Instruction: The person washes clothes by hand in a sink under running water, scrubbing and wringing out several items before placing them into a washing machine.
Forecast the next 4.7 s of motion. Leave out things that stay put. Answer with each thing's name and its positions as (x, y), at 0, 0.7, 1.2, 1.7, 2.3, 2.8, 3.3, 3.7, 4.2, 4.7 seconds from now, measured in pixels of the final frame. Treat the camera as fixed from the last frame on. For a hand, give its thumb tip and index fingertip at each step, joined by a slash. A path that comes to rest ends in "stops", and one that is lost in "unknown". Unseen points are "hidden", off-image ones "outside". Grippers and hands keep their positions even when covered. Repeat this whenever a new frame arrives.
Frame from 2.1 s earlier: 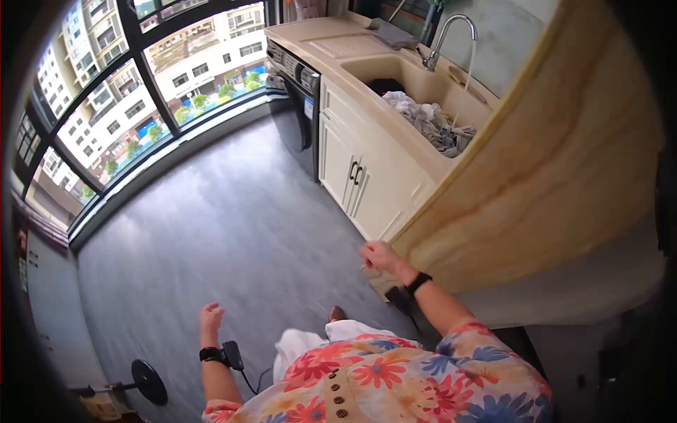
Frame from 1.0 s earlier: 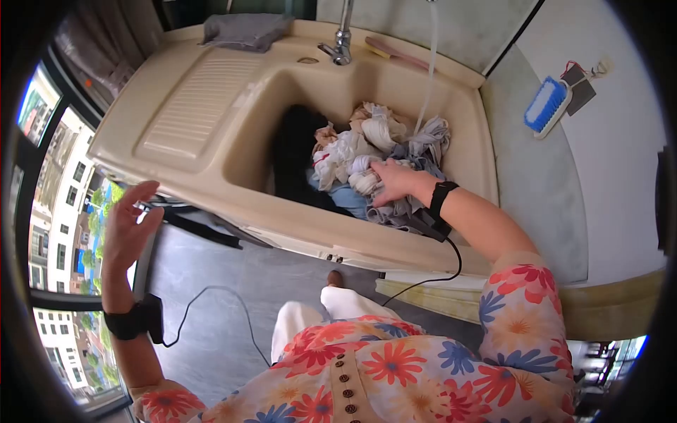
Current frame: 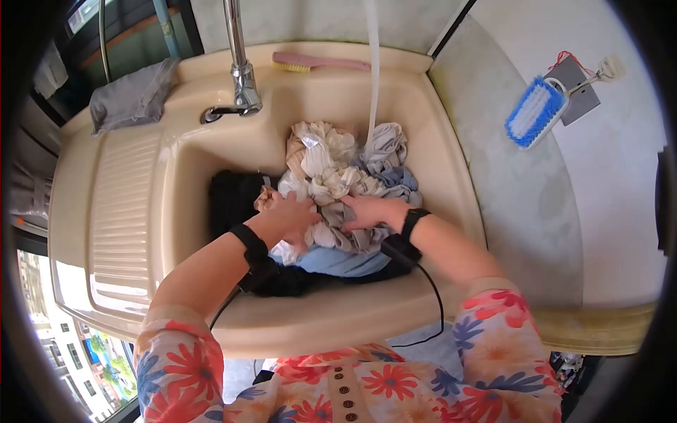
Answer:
blue-gray garment: (397, 178) hidden hidden (357, 190) (349, 163) (349, 163) (351, 154) (352, 147) (353, 140) (353, 178)
light gray garment: (349, 227) (355, 215) (355, 225) (373, 269) (365, 232) (366, 241) (359, 203) (356, 209) (352, 207) (355, 246)
cream white garment: (338, 182) (346, 178) (350, 175) (332, 212) (334, 196) (336, 183) (349, 153) (349, 152) (345, 148) (327, 191)
peach garment: (301, 148) (301, 148) (310, 145) (308, 183) (294, 167) (296, 164) (299, 149) (297, 150) (294, 149) (290, 191)
left hand: (302, 256)/(319, 215) (327, 205)/(334, 168) (335, 185)/(336, 160) (335, 255)/(323, 214) (331, 214)/(323, 176) (340, 229)/(336, 178) (352, 169)/(344, 135) (346, 172)/(357, 148) (340, 164)/(336, 135) (327, 227)/(318, 203)
right hand: (345, 232)/(339, 199) (366, 191)/(364, 180) (365, 177)/(364, 161) (363, 252)/(364, 234) (374, 187)/(376, 176) (359, 229)/(365, 200) (378, 172)/(381, 170) (364, 194)/(361, 179) (369, 167)/(367, 152) (358, 233)/(367, 226)

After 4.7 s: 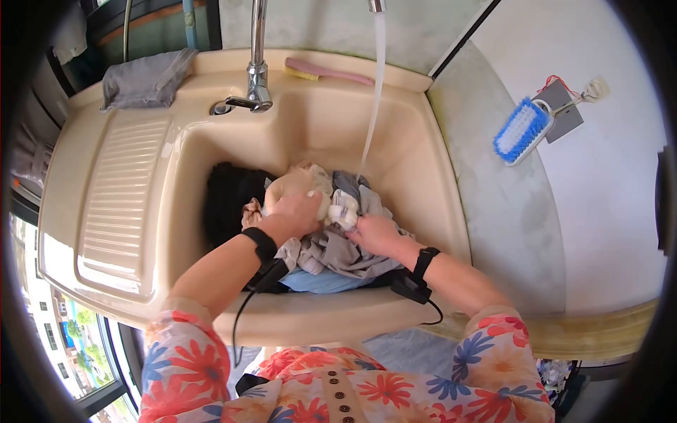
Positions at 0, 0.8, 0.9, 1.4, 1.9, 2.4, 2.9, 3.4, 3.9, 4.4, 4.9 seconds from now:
blue-gray garment: (347, 184) (356, 158) stops
light gray garment: (344, 249) (356, 220) (355, 219) (346, 213) (344, 226) (339, 222) (355, 220) (346, 211) (368, 231) (347, 208) (353, 192)
cream white garment: (323, 192) (323, 165) (330, 172) (332, 162) (333, 172) (333, 172) (331, 168) (321, 156) (330, 158) stops
peach garment: (288, 188) (277, 176) (277, 180) (279, 177) (285, 184) (285, 184) (285, 184) (285, 184) (291, 194) (289, 174) (291, 166)
chrome gooseneck faucet spout: (259, 19) (259, 19) (259, 19) (259, 19) (259, 19) outside (261, 18) stops
left hand: (319, 225)/(313, 202) (327, 201)/(322, 165) (325, 224)/(332, 176) (327, 200)/(333, 157) (327, 87)/(355, 43) (342, 22)/outside (330, 225)/(349, 179) (327, 196)/(346, 162) (326, 210)/(337, 197) (326, 241)/(334, 195) (331, 208)/(338, 179)
right hand: (349, 234)/(357, 229) (359, 210)/(366, 177) (346, 234)/(354, 196) (347, 211)/(355, 188) (348, 231)/(355, 209) (348, 230)/(354, 208) (358, 210)/(364, 178) (360, 187)/(354, 171) (380, 210)/(383, 200) (347, 234)/(353, 204) (356, 210)/(361, 188)

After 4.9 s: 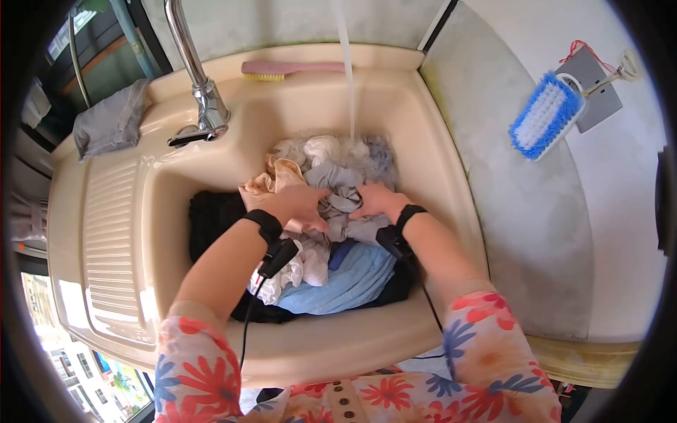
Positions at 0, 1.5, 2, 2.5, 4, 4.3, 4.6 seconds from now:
blue-gray garment: (377, 154) (377, 154) (377, 154) (355, 147) (362, 170) stops
light gray garment: (347, 201) (340, 253) (360, 216) (366, 225) (357, 236) stops
cream white garment: (323, 151) (323, 151) (318, 162) (316, 154) (311, 164) (309, 154) (307, 151)
peach garment: (272, 183) (252, 207) (277, 174) (275, 168) (267, 182) (267, 175) (267, 175)
left hand: (321, 227)/(328, 189) (273, 282)/(297, 240) (311, 205)/(323, 177) (319, 182)/(329, 167) (296, 224)/(314, 196) (308, 215)/(341, 176) (314, 196)/(323, 176)
right hand: (354, 220)/(357, 191) (342, 262)/(342, 241) (357, 197)/(359, 191) (349, 176)/(355, 163) (350, 213)/(348, 178) (355, 217)/(361, 189) (354, 200)/(361, 181)

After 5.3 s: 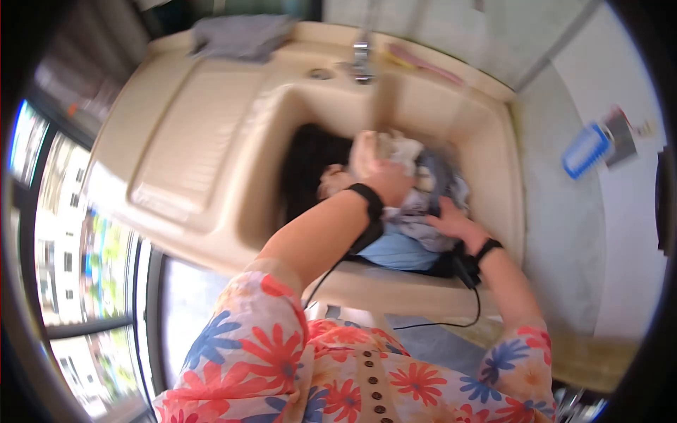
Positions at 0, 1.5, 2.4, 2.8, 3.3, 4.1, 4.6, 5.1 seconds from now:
blue-gray garment: (439, 169) (439, 169) (439, 169) (439, 169) (439, 169) (438, 161) (435, 167) (437, 152)
cream white garment: (402, 151) hidden hidden hidden (412, 132) stops
peach garment: (367, 153) (384, 158) (384, 158) (384, 158) (384, 158) (386, 149) (378, 145) (387, 140)
round black washing machine door: hidden (200, 256) (170, 292) (152, 289) stops
left hand: (399, 198)/(404, 184) (217, 283)/(219, 269) (181, 346)/(181, 338) (158, 301)/(154, 292) (209, 230)/(214, 206) (391, 209)/(406, 181) (393, 203)/(402, 175) (391, 200)/(403, 177)
right hand: (427, 219)/(443, 198) (417, 267)/(423, 266) (418, 267)/(426, 263) (418, 268)/(425, 265) (437, 235)/(437, 197) (448, 161)/(448, 149) (438, 156)/(440, 153) (450, 143)/(450, 138)

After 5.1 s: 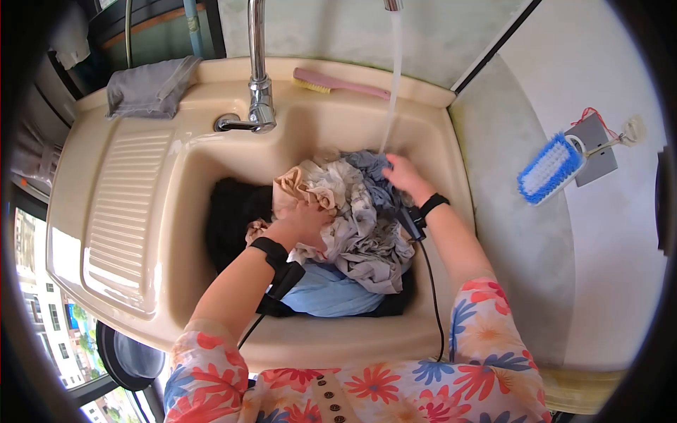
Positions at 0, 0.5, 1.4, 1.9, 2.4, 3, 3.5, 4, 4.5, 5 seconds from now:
blue-gray garment: (373, 174) (381, 188) (328, 171) (351, 172) (357, 173) (349, 183) (375, 161) (355, 171) (353, 171) (359, 171)
peach garment: (304, 188) (290, 185) (288, 195) stops
left hand: (318, 253)/(330, 221) (331, 209)/(332, 190) (329, 154)/(331, 140) (312, 162)/(312, 120) (328, 198)/(332, 168) (353, 196)/(353, 177) (333, 208)/(336, 190) (326, 178)/(334, 189) (323, 169)/(328, 164) (328, 196)/(331, 188)
right hand: (383, 169)/(383, 162) (379, 176)/(374, 178) (356, 209)/(359, 188) (400, 167)/(406, 158) (377, 177)/(373, 172) (350, 213)/(343, 166) (399, 153)/(397, 134) (371, 181)/(359, 167) (380, 161)/(380, 150) (391, 198)/(384, 194)

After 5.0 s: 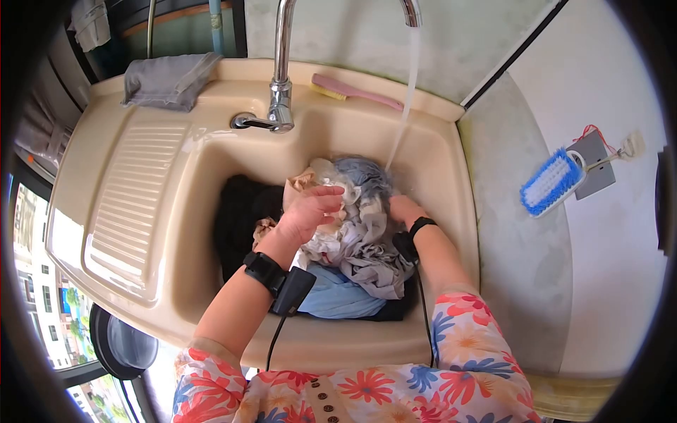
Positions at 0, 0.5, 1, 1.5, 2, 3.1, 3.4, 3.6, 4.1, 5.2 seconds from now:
blue-gray garment: (367, 180) (401, 160) (378, 181) (348, 206) (382, 179) (366, 212) (359, 213) (365, 222) (353, 221) (349, 230)
left hand: (340, 198)/(343, 192) (338, 216)/(344, 209) (329, 208)/(337, 209) (329, 208)/(340, 199) (333, 211)/(339, 206) (345, 216)/(362, 212) (330, 203)/(355, 202) (340, 204)/(369, 206) (356, 243)/(341, 228) (354, 250)/(336, 229)
right hand: (396, 208)/(391, 204) (432, 150)/(430, 130) (386, 183)/(377, 175) (360, 197)/(360, 185) (397, 211)/(390, 201) (391, 190)/(383, 175) (354, 222)/(355, 200) (374, 190)/(364, 179) (339, 210)/(346, 187) (340, 211)/(346, 210)

